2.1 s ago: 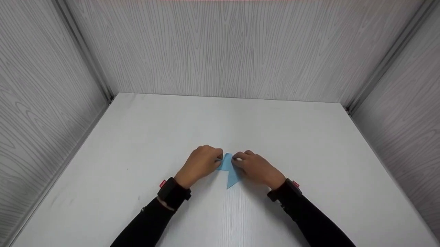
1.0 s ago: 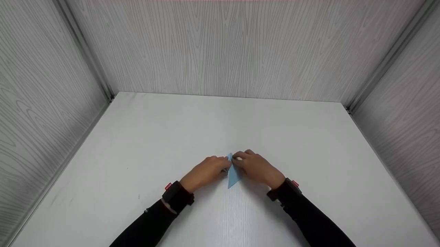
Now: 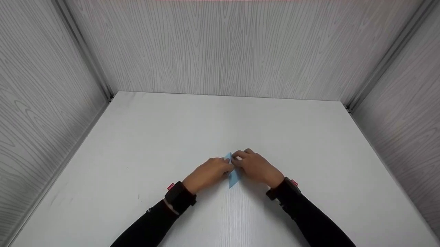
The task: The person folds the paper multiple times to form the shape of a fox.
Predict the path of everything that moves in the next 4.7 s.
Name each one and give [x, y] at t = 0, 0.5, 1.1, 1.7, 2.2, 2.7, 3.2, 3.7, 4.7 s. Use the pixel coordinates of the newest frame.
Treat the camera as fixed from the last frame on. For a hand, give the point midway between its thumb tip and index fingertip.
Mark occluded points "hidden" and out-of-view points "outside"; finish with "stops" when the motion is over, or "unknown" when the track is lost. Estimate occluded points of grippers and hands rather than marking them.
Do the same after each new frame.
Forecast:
left hand: [225, 170] [226, 171] [223, 171] [224, 171] [222, 171] [221, 154] [221, 153] [219, 153] [205, 167]

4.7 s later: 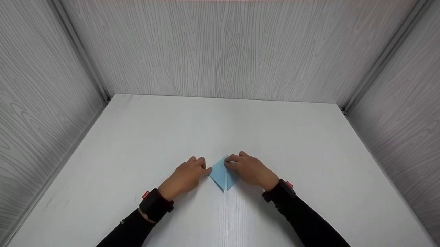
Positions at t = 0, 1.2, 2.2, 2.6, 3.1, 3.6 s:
light blue origami paper: [224, 173] [223, 173] [225, 173] [227, 169] [229, 167] [231, 162]
left hand: [202, 169] [205, 162] [214, 162] [215, 160] [218, 156] [221, 152]
right hand: [229, 163] [229, 163] [228, 159] [229, 151] [229, 148] [232, 148]

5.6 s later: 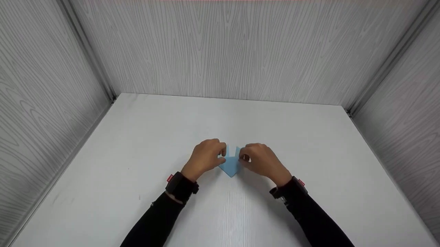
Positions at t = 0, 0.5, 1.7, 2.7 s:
left hand: [220, 154] [225, 163] [227, 165] [227, 166]
right hand: [238, 158] [237, 163] [236, 168] [245, 161]

